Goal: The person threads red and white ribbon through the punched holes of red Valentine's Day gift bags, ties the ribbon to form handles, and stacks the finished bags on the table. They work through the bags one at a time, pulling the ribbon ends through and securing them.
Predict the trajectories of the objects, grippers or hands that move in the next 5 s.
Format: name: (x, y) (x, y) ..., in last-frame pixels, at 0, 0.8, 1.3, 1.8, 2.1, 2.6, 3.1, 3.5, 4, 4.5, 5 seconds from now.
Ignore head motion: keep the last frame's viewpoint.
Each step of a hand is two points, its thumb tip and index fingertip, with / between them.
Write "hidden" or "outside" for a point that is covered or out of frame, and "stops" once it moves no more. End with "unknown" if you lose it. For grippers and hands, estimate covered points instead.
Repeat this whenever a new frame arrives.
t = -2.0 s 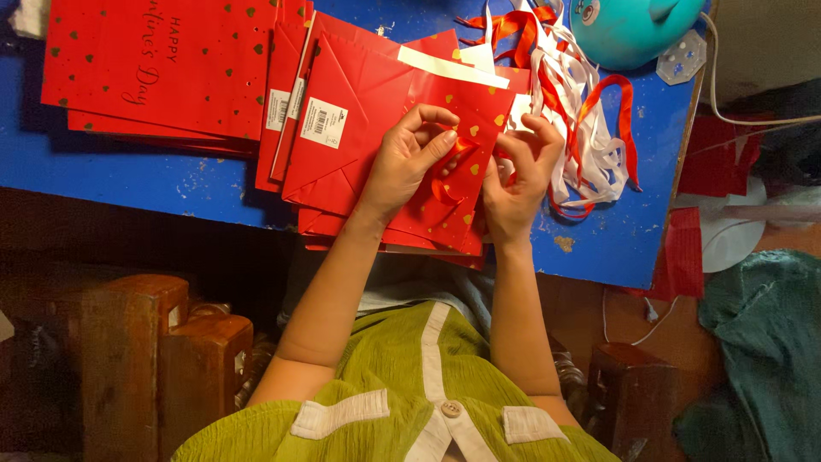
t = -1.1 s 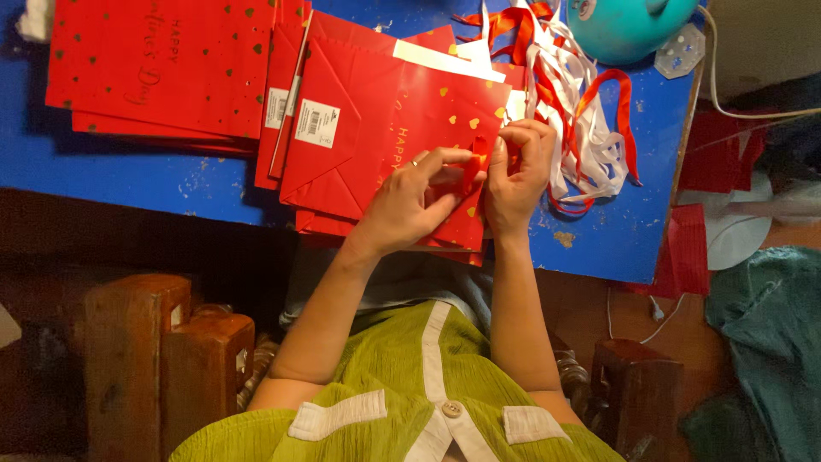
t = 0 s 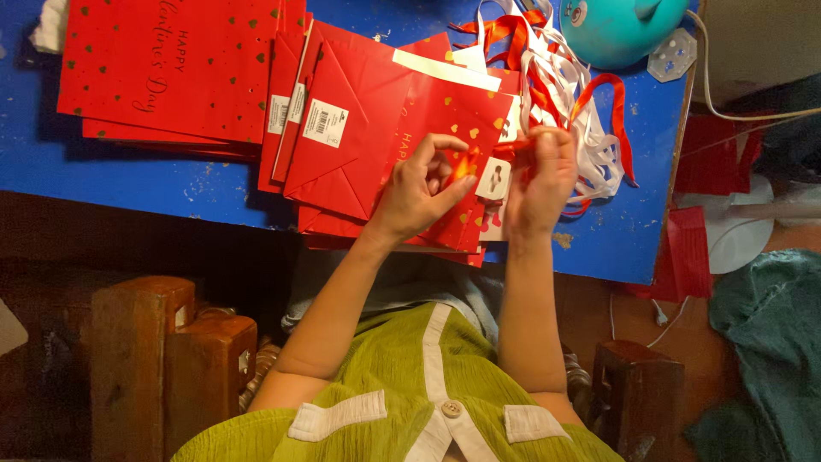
red Valentine's gift bag with barcode label: (395, 145) (386, 138) (387, 127) (400, 133) (400, 128) (404, 131) (396, 131) (390, 131) (321, 198) stops
red Valentine's gift bag with hearts: (169, 64) (169, 64) (169, 64) (169, 64) (171, 69) (168, 68) (153, 57) (122, 26) (376, 109) (372, 108) (365, 110)
red satin ribbon: (481, 157) (469, 138) (483, 105) (472, 134) (472, 134) (472, 134) (472, 134) (472, 134) hidden hidden hidden
red satin ribbon: (613, 92) (613, 92) (613, 92) (613, 92) (613, 92) (613, 92) (613, 92) (613, 92) (613, 92) (610, 88) (583, 189)
left hand: (469, 182)/(459, 148) (461, 158)/(439, 171) (472, 133)/(453, 140) (459, 81)/(437, 91) (282, 113)/(272, 66) (269, 79)/(249, 54) (221, 64)/(222, 67) (90, 71)/(85, 36) (413, 150)/(419, 138) (424, 154)/(415, 159) (424, 155)/(415, 149)
right hand: (548, 134)/(541, 136) (492, 154)/(475, 141) (497, 162)/(494, 156) (404, 255)/(395, 247) (391, 192)/(402, 144) (400, 195)/(411, 149) (394, 191)/(404, 147) (385, 193)/(394, 150) (480, 208)/(466, 200) (631, 169)/(638, 161) (639, 142)/(658, 129)

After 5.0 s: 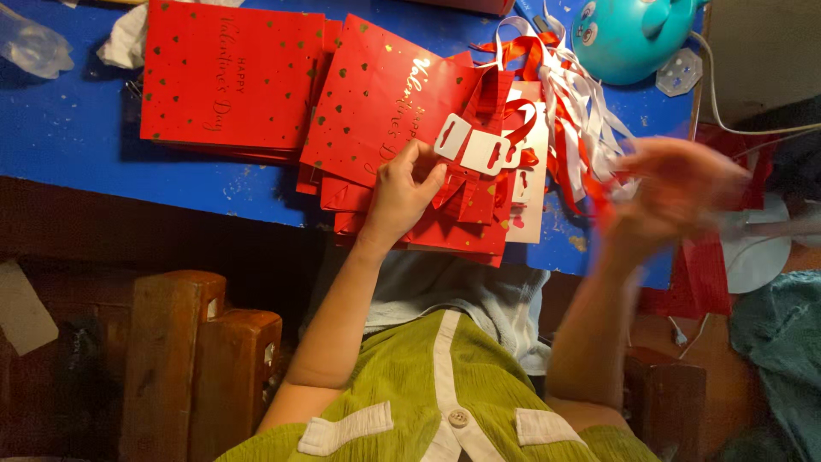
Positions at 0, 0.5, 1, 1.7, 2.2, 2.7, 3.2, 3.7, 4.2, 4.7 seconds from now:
red Valentine's gift bag with hearts: (395, 113) (397, 107) (404, 108) (407, 110) (409, 110) (407, 108) (408, 109) (412, 112) (411, 147) (413, 162)
red satin ribbon: (597, 193) (568, 222) (565, 221) (461, 179) (443, 164) (425, 151) (403, 140) (413, 141) (427, 126) (393, 133)
left hand: (442, 165)/(434, 159) (448, 176)/(445, 164) (450, 181)/(460, 167) (437, 162)/(434, 149) (419, 154)/(405, 123) (431, 157)/(411, 122) (426, 154)/(411, 120) (450, 172)/(447, 136) (420, 158)/(402, 111) (377, 148)/(371, 113)
right hand: (649, 148)/(667, 136) (467, 183)/(474, 180) (472, 187)/(481, 181) (467, 188)/(475, 178) (472, 188)/(482, 181) (474, 186)/(478, 180) (474, 187)/(478, 182) (485, 176)/(488, 172) (490, 188)/(493, 171) (485, 200)/(498, 184)

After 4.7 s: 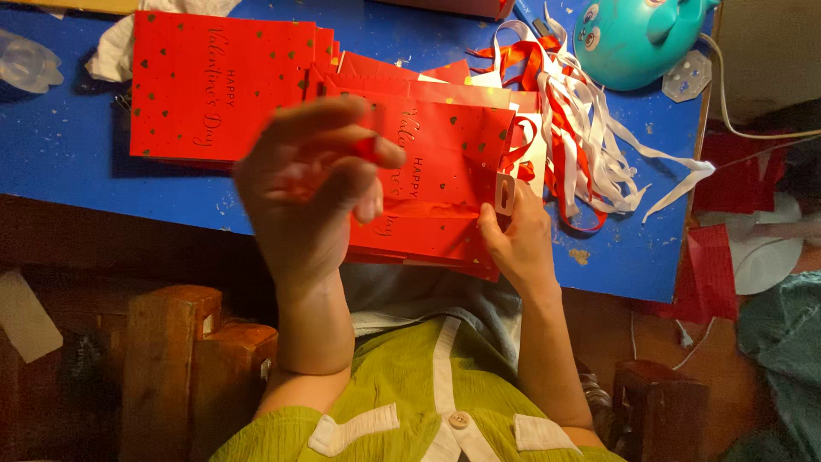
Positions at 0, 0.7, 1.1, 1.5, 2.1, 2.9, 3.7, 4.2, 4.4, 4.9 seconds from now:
red Valentine's gift bag with hearts: (408, 177) (406, 171) (406, 170) (405, 172) (403, 173) (395, 197) stops
red satin ribbon: (381, 160) (447, 237) (444, 234) (449, 229) (455, 204) (474, 183) (523, 193) (502, 190) (511, 182) (499, 227)
left hand: (367, 172)/(360, 135) (461, 175)/(463, 168) (467, 168)/(471, 162) (471, 157)/(471, 144) (476, 158)/(466, 152) (472, 186)/(466, 172) (472, 185)/(464, 172) (470, 186)/(464, 173) (469, 184)/(462, 172) (464, 179)/(453, 189)
right hand: (485, 207)/(498, 190) (485, 211)/(497, 158) (484, 216)/(490, 160) (479, 210)/(493, 156) (485, 175)/(486, 165) (481, 202)/(481, 185) (478, 200)/(482, 187) (487, 193)/(487, 183) (538, 177)/(530, 177) (524, 237)/(506, 218)

